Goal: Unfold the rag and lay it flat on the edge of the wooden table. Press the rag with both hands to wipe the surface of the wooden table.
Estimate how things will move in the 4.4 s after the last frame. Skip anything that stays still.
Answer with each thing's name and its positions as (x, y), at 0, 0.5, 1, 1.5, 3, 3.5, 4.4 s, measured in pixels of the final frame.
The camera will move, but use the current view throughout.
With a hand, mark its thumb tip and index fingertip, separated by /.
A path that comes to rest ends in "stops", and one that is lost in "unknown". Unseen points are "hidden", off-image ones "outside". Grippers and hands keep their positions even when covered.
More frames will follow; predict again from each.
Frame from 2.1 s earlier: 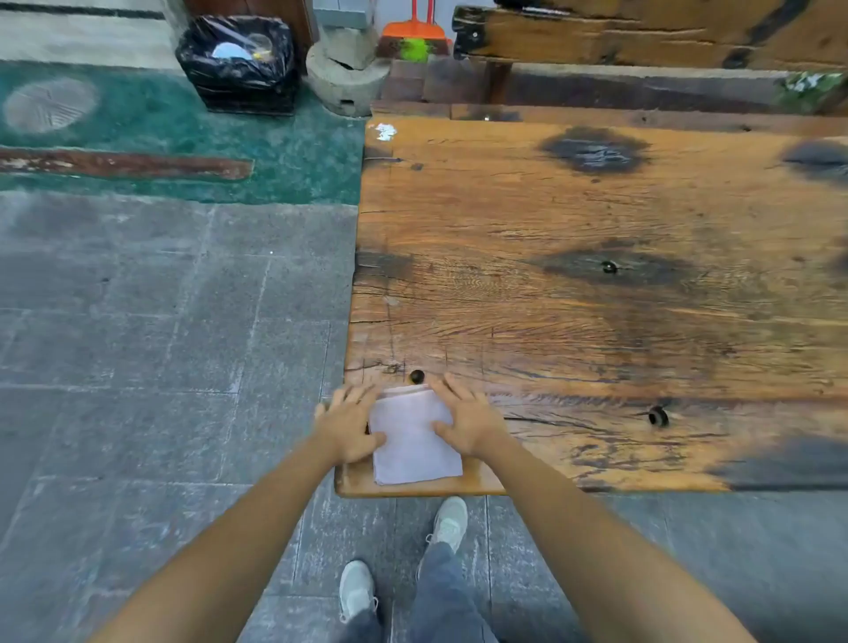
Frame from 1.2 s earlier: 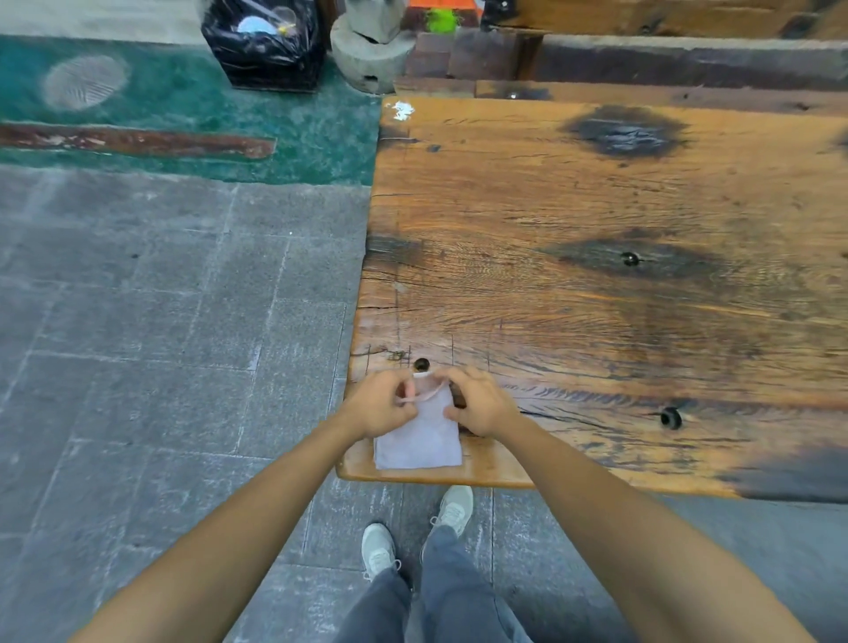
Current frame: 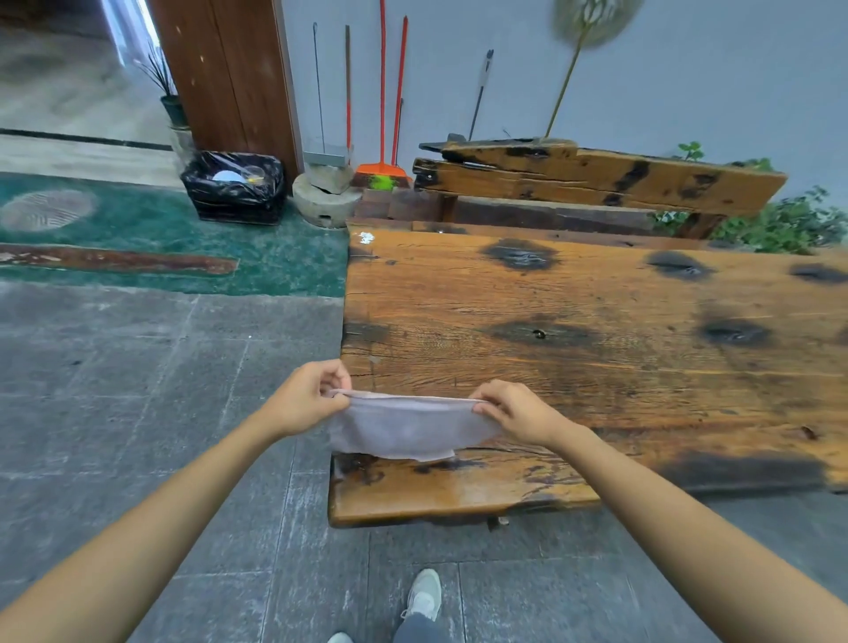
pale lavender rag: (412, 424) (412, 480) (410, 465) (407, 429) (404, 387) (412, 297) (420, 259)
left hand: (340, 403)/(345, 400) (327, 416)/(334, 426) (344, 410)/(352, 414) (349, 363)/(352, 366) (395, 372)/(382, 355) (404, 279)/(392, 266) (415, 245)/(412, 234)
right hand: (475, 404)/(471, 410) (500, 416)/(494, 416) (489, 405)/(483, 406) (466, 362)/(462, 365) (408, 370)/(424, 354) (414, 282)/(429, 268) (423, 245)/(430, 233)

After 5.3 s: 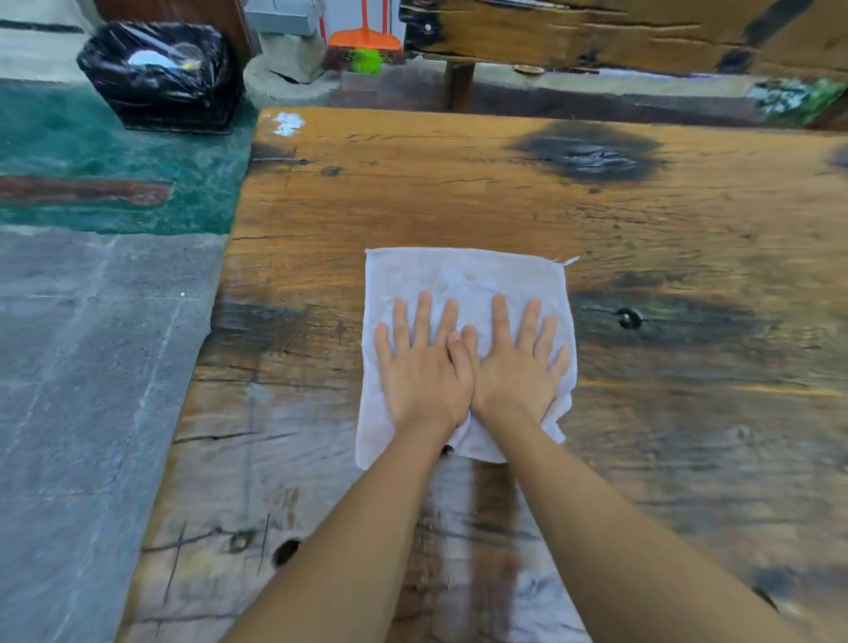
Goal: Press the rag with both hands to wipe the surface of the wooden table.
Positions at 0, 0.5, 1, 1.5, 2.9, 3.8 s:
pale lavender rag: (466, 355) (493, 626) hidden hidden hidden (531, 202)
left hand: (453, 334)/(446, 299) (477, 609)/(470, 533) unknown
right hand: (470, 332)/(504, 298) (499, 600)/(551, 535) unknown

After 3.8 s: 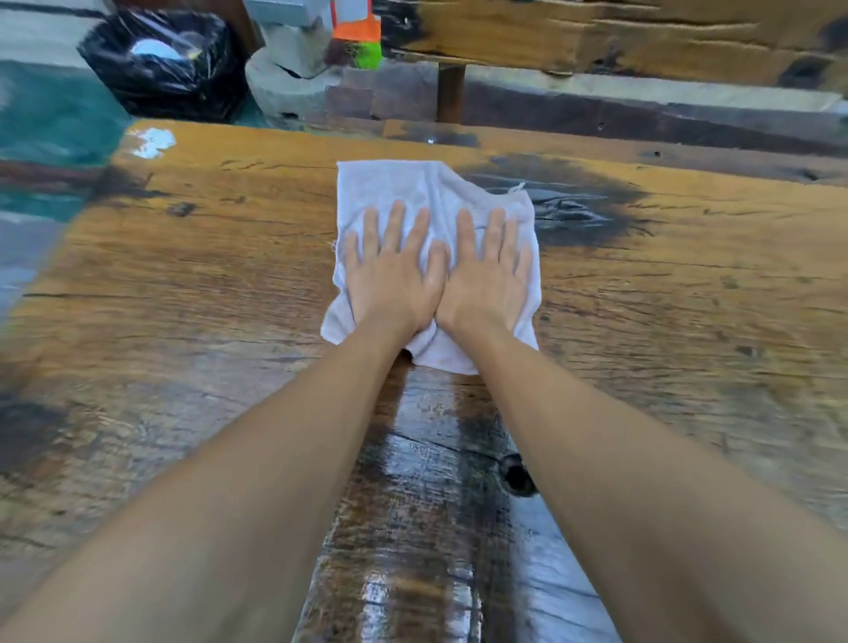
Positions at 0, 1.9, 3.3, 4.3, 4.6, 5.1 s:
pale lavender rag: (435, 269) hidden hidden (578, 207) (590, 223) (654, 348)

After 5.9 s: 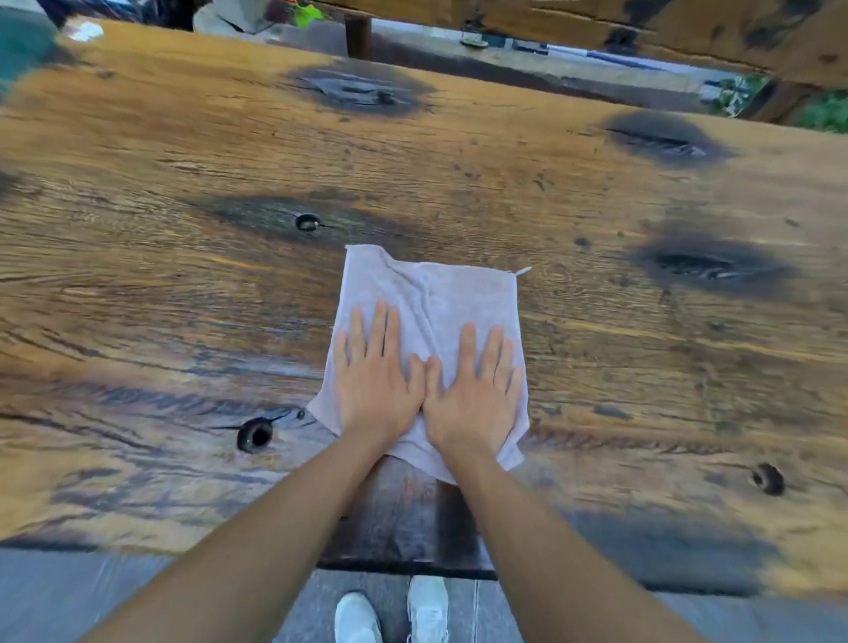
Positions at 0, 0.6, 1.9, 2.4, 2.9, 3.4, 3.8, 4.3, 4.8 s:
pale lavender rag: (427, 361) (444, 462) (489, 186) (496, 124) (495, 117) (509, 133) (536, 194) (582, 321) (643, 463)
left hand: (414, 355)/(385, 308) (418, 458)/(394, 405) (472, 161)/(452, 132) (492, 91)/(487, 71) (496, 77)/(492, 66) (503, 114)/(491, 91) (532, 188)/(515, 160) (578, 315)/(556, 276) (640, 466)/(605, 413)
right hand: (437, 359)/(474, 327) (462, 460)/(509, 430) (511, 167)/(541, 155) (513, 98)/(526, 83) (512, 82)/(515, 80) (527, 117)/(542, 101) (554, 188)/(571, 170) (602, 317)/(618, 287) (669, 465)/(687, 421)

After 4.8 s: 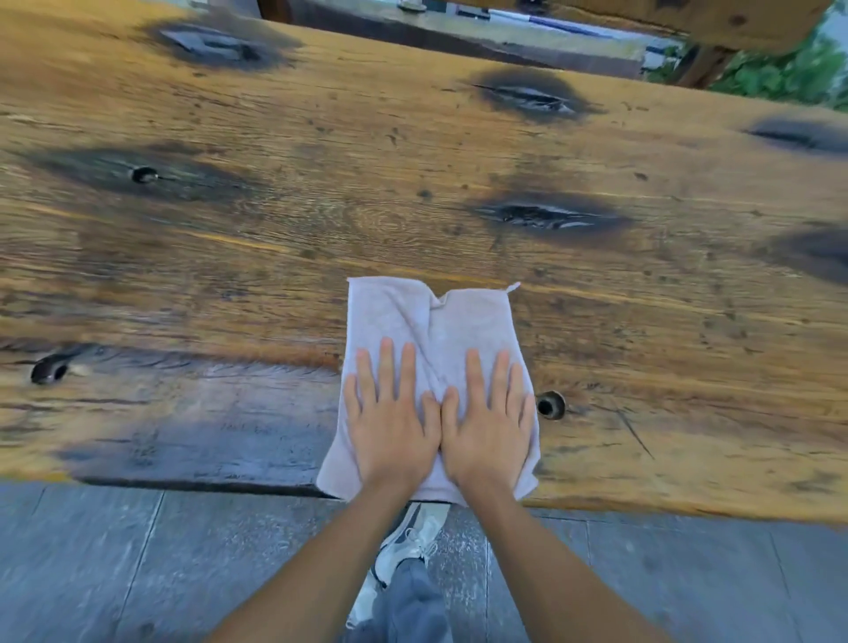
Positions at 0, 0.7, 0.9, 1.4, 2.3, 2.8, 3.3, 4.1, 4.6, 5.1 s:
pale lavender rag: (432, 392) (449, 379) (451, 330) (467, 213) (481, 99) (483, 98) (499, 134) (538, 301) (570, 439) (587, 428)
left hand: (424, 395)/(401, 348) (434, 349)/(415, 308) (437, 298)/(419, 260) (453, 180)/(434, 150) (473, 65)/(456, 45) (479, 65)/(460, 45) (495, 127)/(477, 99) (537, 306)/(518, 267) (562, 455)/(537, 407) (580, 391)/(560, 347)
right hand: (457, 394)/(480, 355) (474, 354)/(513, 330) (476, 304)/(509, 282) (485, 184)/(514, 159) (494, 65)/(516, 51) (495, 67)/(511, 50) (510, 127)/(523, 107) (556, 300)/(572, 270) (596, 451)/(610, 419) (608, 404)/(621, 373)

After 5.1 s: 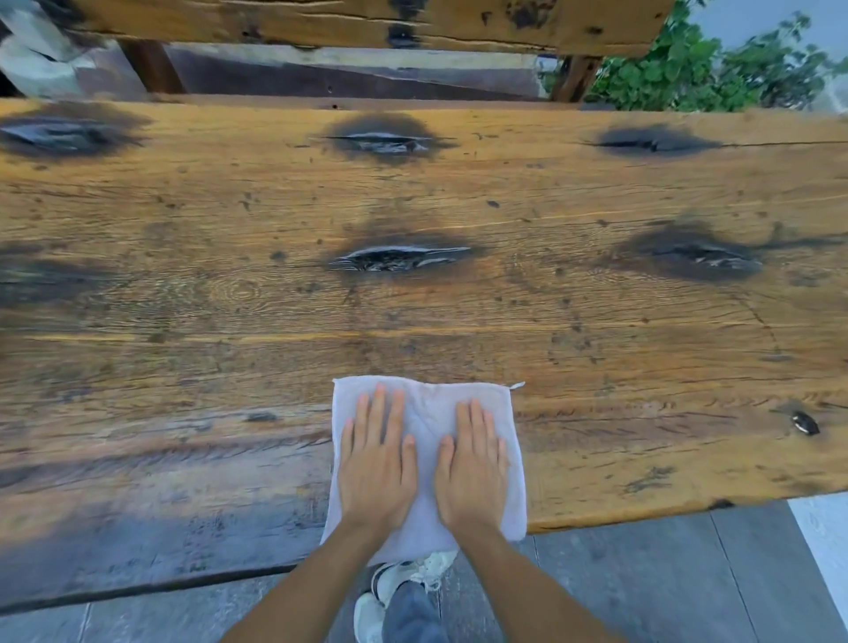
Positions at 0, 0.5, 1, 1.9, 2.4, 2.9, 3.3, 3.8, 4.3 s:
pale lavender rag: (427, 469) (457, 409) (463, 287) (456, 166) (461, 162) (502, 234) (538, 332) (592, 464) (602, 469)
left hand: (406, 440)/(397, 394) (440, 361)/(435, 328) (446, 232)/(439, 206) (442, 102)/(430, 85) (451, 133)/(428, 115) (498, 213)/(487, 189) (533, 310)/(521, 281) (582, 444)/(556, 407) (587, 462)/(563, 423)
right hand: (451, 440)/(467, 405) (480, 357)/(510, 331) (477, 231)/(502, 212) (464, 107)/(476, 101) (471, 131)/(485, 114) (513, 210)/(532, 188) (550, 302)/(568, 274) (607, 435)/(620, 393) (617, 454)/(641, 415)

